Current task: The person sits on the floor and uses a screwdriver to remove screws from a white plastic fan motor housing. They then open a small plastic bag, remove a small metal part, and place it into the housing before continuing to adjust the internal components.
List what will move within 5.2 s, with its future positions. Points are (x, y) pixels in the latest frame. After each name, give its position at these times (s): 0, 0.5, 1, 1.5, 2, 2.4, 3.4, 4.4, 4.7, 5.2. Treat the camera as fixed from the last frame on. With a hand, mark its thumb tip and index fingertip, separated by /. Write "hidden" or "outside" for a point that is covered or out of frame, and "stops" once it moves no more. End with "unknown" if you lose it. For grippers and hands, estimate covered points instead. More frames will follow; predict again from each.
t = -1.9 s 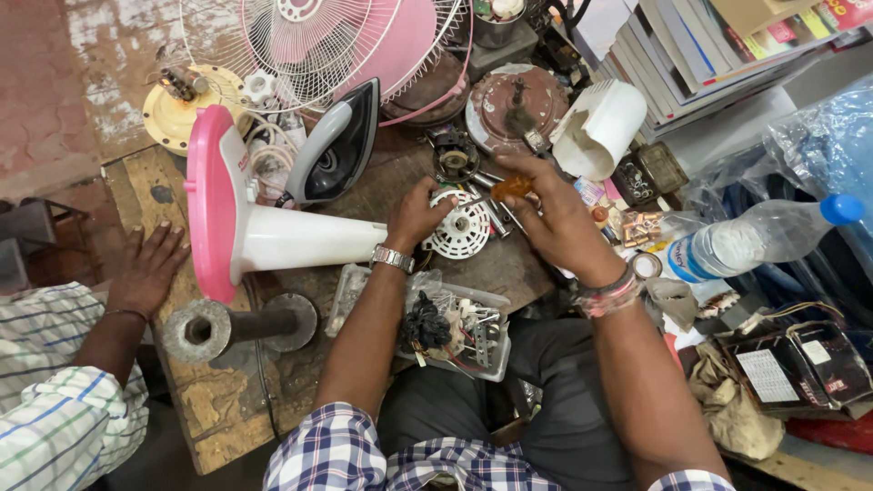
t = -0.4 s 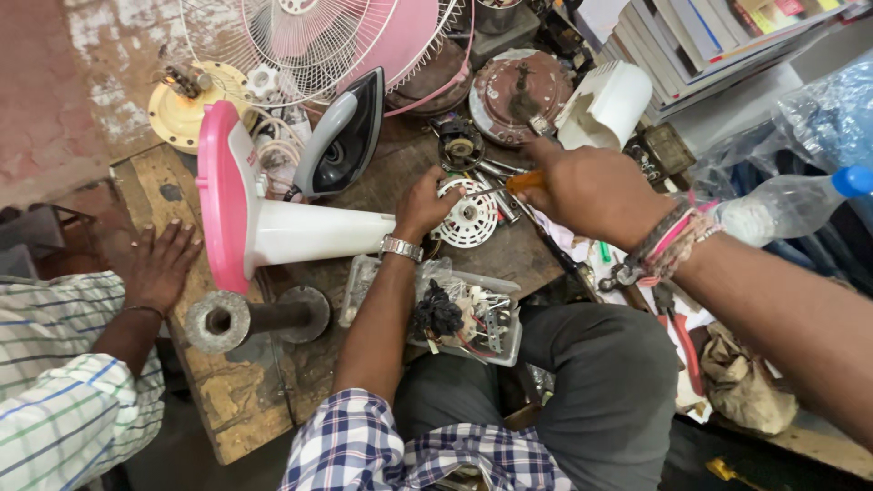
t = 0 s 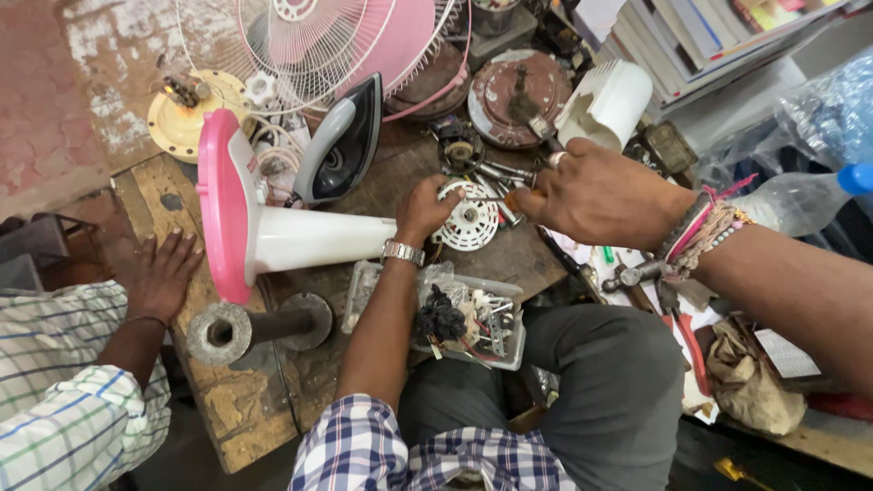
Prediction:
orange-handled screwdriver: (507, 199) (507, 186) (551, 223) (546, 225) (536, 208) (536, 209) (526, 216) (528, 204) (521, 213) (536, 204)
right hand: (540, 219)/(532, 196) (532, 194)/(522, 172) (576, 240)/(584, 215) (571, 241)/(581, 220) (550, 210)/(570, 197) (554, 216)/(562, 197) (558, 225)/(549, 200) (539, 208)/(560, 191) (567, 226)/(530, 202) (556, 216)/(572, 201)

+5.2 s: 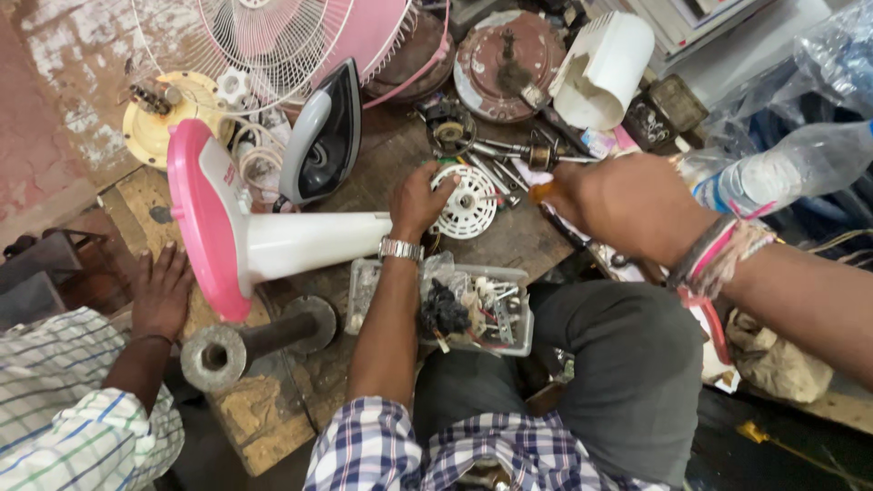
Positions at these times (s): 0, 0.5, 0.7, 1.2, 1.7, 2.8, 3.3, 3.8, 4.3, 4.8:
orange-handled screwdriver: (535, 192) (570, 205) (549, 196) (521, 194) stops
right hand: (556, 206)/(573, 187) (587, 232)/(599, 209) (563, 229)/(565, 206) (530, 250)/(516, 219) (491, 201)/(496, 189) (474, 246)/(489, 223) (478, 238)/(485, 228) (494, 247)/(491, 246) (497, 256)/(493, 255) (497, 259)/(492, 251)

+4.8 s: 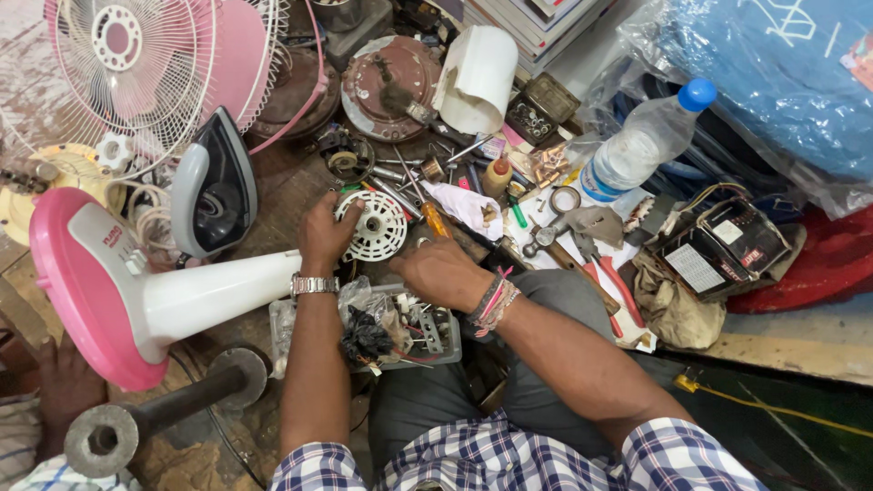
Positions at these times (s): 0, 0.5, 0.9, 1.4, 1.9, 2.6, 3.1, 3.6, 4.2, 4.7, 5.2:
orange-handled screwdriver: (427, 205) (427, 205) (427, 205) (422, 205) (428, 184) (406, 198) (389, 199) (407, 191) (381, 198) (378, 202) (379, 190)
right hand: (411, 274)/(405, 269) (442, 231)/(431, 214) (440, 235)/(435, 218) (432, 241)/(437, 211) (445, 179)/(458, 153) (427, 197)/(440, 169) (404, 206)/(402, 170) (422, 195)/(433, 159) (404, 206)/(377, 199) (395, 206)/(379, 188) (373, 193)/(409, 178)

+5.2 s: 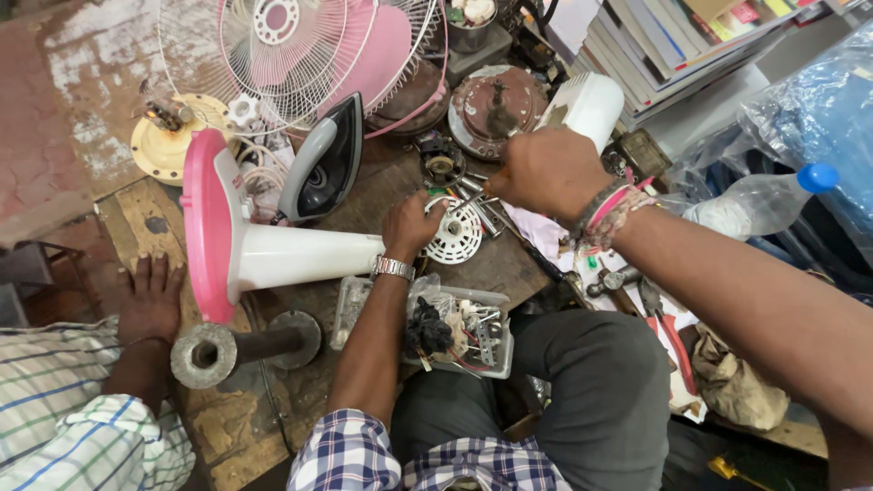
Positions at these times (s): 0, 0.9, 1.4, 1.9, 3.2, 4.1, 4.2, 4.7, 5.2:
orange-handled screwdriver: (487, 190) (486, 188) (485, 225) (478, 228) (470, 216) (474, 215) (475, 214) (457, 208) (460, 212)
right hand: (492, 189)/(527, 183) (493, 184)/(514, 174) (510, 240)/(507, 214) (503, 241)/(489, 220) (480, 221)/(492, 208) (482, 214)/(511, 195) (488, 221)/(498, 190) (456, 208)/(489, 194) (463, 216)/(487, 207)

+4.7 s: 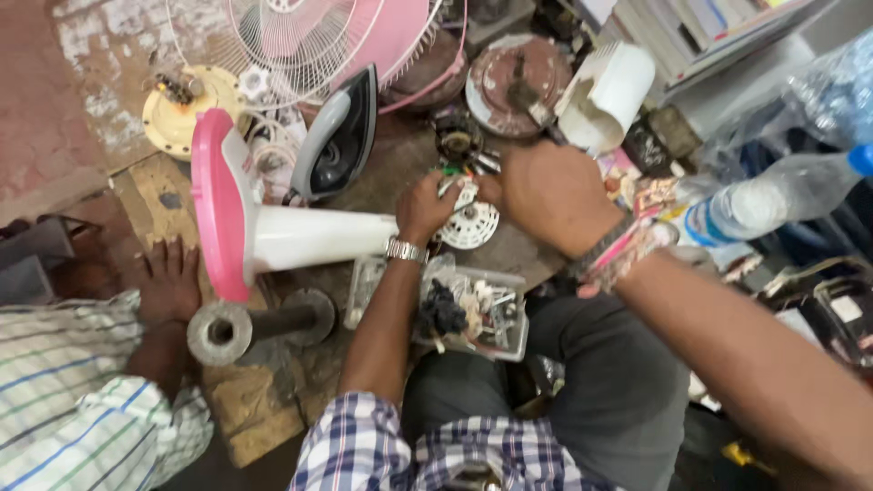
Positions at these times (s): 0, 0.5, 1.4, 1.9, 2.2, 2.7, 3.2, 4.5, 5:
orange-handled screwdriver: (479, 183) (482, 188) (492, 192) (492, 183) (537, 188) (580, 178) (523, 190) (532, 189) (531, 189)
white round fan motor housing: (467, 215) (462, 210) (468, 202) (470, 201) (467, 203) (463, 203) (465, 199) (462, 172) (462, 173)
pink and white fan stand: (266, 226) (266, 226) (266, 226) (266, 226) (266, 226) (266, 226) (262, 212) (257, 201) (258, 203)
left hand: (461, 175)/(449, 171) (459, 174)/(446, 172) (462, 172)/(449, 169) (463, 171)/(449, 169) (457, 167)/(445, 168) (453, 169)/(438, 167) (444, 220)/(448, 164) (449, 153)/(430, 169) (450, 154)/(433, 170)
right hand: (478, 183)/(513, 168) (485, 192)/(511, 182) (521, 202)/(518, 178) (489, 181)/(523, 179) (557, 209)/(566, 180) (597, 195)/(611, 178) (538, 229)/(530, 209) (540, 218)/(541, 201) (539, 217)/(539, 203)

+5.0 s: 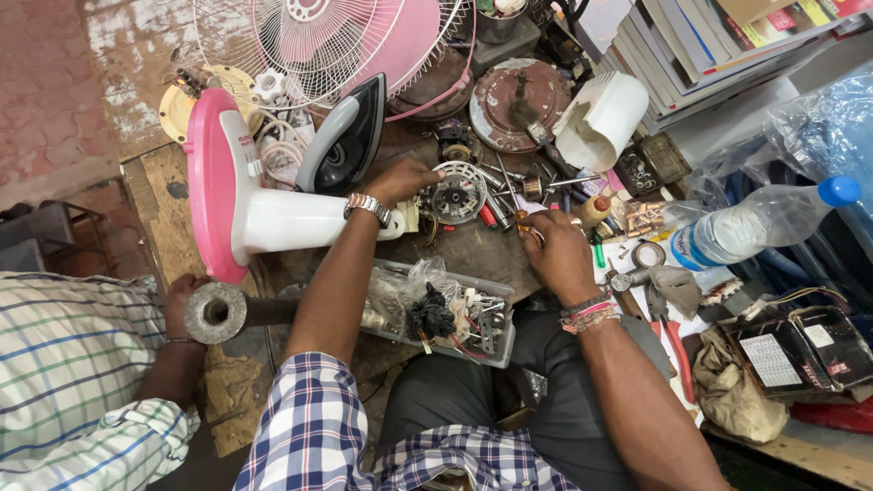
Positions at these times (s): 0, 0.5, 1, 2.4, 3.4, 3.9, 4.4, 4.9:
white round fan motor housing: (456, 194) (456, 194) (456, 194) (461, 226) (455, 230) stops
clear plastic parts box: (428, 312) (428, 312) (428, 312) (428, 312) (411, 317) (411, 320) (433, 308) (433, 308)
small translucent plastic bag: hidden hidden hidden hidden hidden (376, 295) (468, 210) (510, 188)
left hand: (444, 175)/(428, 190) (445, 175)/(423, 192) (445, 198)/(439, 192) (452, 191)/(444, 187) (412, 313)/(407, 278) (367, 297)/(360, 270) (449, 207)/(458, 171) (494, 194)/(500, 172)
right hand: (524, 236)/(525, 224) (524, 237)/(525, 224) (524, 239)/(522, 227) (530, 245)/(537, 236) (441, 329)/(430, 302) (445, 330)/(424, 298) (490, 241)/(489, 198) (525, 185)/(523, 186)

